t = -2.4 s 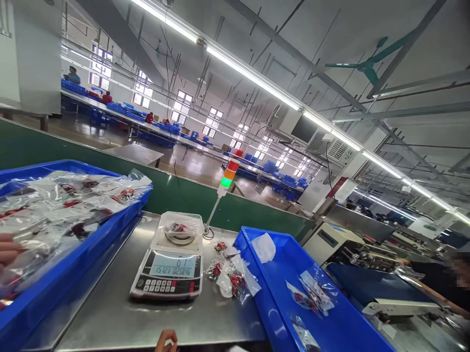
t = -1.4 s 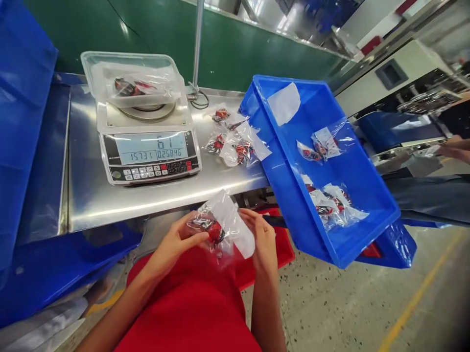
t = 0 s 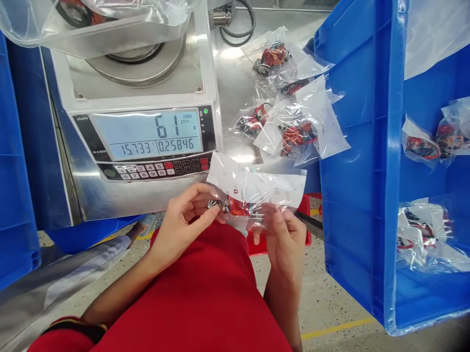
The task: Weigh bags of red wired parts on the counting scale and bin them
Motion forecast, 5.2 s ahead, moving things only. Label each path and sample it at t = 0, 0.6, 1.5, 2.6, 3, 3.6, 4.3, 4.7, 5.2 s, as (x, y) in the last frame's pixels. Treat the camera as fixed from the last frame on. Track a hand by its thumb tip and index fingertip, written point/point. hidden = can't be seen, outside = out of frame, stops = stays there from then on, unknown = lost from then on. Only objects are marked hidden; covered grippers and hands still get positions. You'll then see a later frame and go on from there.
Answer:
clear bag of red wired parts: (253, 196) (249, 197) (246, 201) (236, 194) (239, 200) (255, 204) (249, 208) (276, 209) (270, 220)
left hand: (223, 206)/(217, 203) (238, 213)/(233, 200) (236, 224)/(221, 186) (234, 214)/(220, 185) (237, 218)/(225, 192) (241, 215)/(231, 200) (237, 217)/(231, 198) (240, 224)/(242, 197) (241, 248)/(242, 212)
right hand: (274, 209)/(256, 211) (269, 206)/(259, 207) (270, 212)/(253, 214) (246, 210)/(250, 200) (238, 210)/(245, 197) (264, 210)/(261, 202) (249, 224)/(248, 205) (286, 216)/(288, 203) (280, 221)/(280, 208)

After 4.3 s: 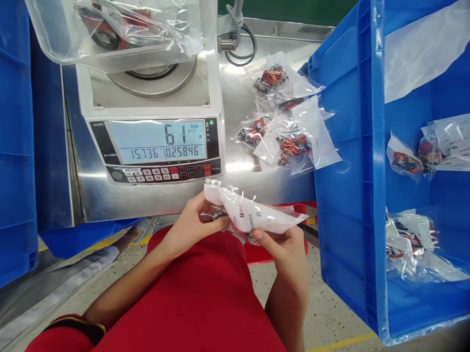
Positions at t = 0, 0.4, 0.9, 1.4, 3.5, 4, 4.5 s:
clear bag of red wired parts: (132, 24) (132, 24) (132, 24) (132, 24) (132, 24) (132, 24) outside
clear bag of red wired parts: (250, 212) (274, 214) (268, 226) (252, 219) hidden hidden (309, 205)
left hand: (238, 221)/(232, 202) (241, 227)/(243, 202) (243, 249)/(244, 216) (238, 231)/(233, 214) (163, 204)/(191, 189) (184, 65)/(197, 21) unknown
right hand: (249, 228)/(248, 210) (285, 221)/(286, 209) (279, 225)/(278, 213) (252, 233)/(256, 222) unknown

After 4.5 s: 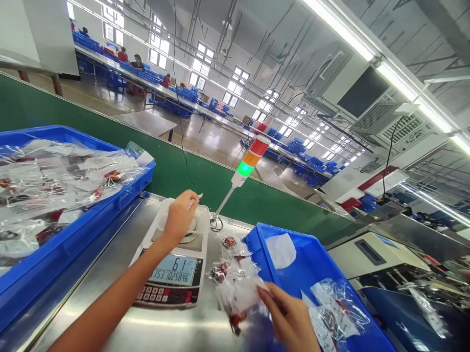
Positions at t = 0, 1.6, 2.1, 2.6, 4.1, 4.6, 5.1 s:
clear bag of red wired parts: (239, 299) (184, 226) (171, 205) (209, 220) (170, 188) hidden hidden
clear bag of red wired parts: hidden hidden (223, 219) (248, 286) (210, 229) (182, 224) (182, 224)
left hand: (194, 199)/(196, 201) (165, 242)/(172, 241) (155, 197)/(156, 198) (187, 243)/(201, 230) (150, 181)/(152, 182) (109, 186)/(117, 172) (168, 232)/(177, 228)

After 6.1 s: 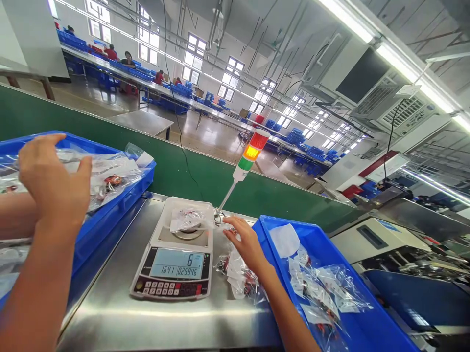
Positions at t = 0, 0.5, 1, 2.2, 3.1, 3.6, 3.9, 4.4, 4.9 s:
clear bag of red wired parts: hidden (309, 281) (322, 274) (195, 220) (201, 214) hidden hidden hidden hidden
clear bag of red wired parts: hidden hidden hidden hidden (274, 232) (191, 222) (191, 222) (191, 222) (181, 196)
clear bag of red wired parts: hidden hidden hidden hidden hidden hidden hidden (341, 331) (240, 233)
left hand: (89, 148)/(82, 143) (171, 221)/(176, 218) (194, 227)/(196, 220) (168, 215)/(171, 209) (196, 206)/(198, 211) (65, 174)/(39, 158) (150, 211)/(153, 204) (191, 236)/(193, 228) (170, 191)/(172, 191)
right hand: (227, 229)/(224, 223) (300, 284)/(302, 283) (319, 279)/(322, 277) (305, 289)/(301, 282) (288, 226)/(290, 226) (251, 234)/(246, 229) unknown

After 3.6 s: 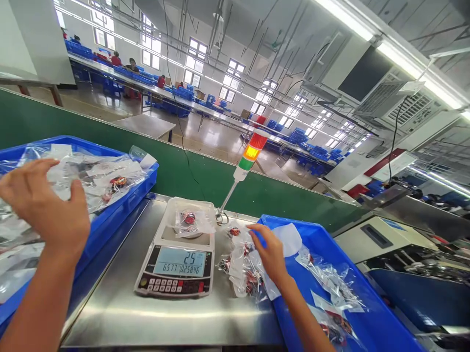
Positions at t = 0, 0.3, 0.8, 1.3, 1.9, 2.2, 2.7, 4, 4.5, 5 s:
clear bag of red wired parts: (191, 220) (191, 220) (191, 220) (182, 196) hidden hidden hidden hidden hidden hidden
clear bag of red wired parts: hidden hidden (345, 331) (240, 231) (188, 225) (188, 225) (194, 228) hidden hidden hidden
clear bag of red wired parts: hidden hidden hidden hidden (263, 255) (312, 287) (260, 255) (189, 216) (189, 216) (181, 198)
left hand: (76, 175)/(53, 161) (153, 210)/(157, 203) (192, 234)/(194, 226) (172, 191)/(174, 191) (130, 194)/(132, 185) (196, 245)/(198, 224) (194, 239)/(201, 220) (169, 216)/(174, 213) (175, 222)/(183, 214) (163, 184)/(164, 185)

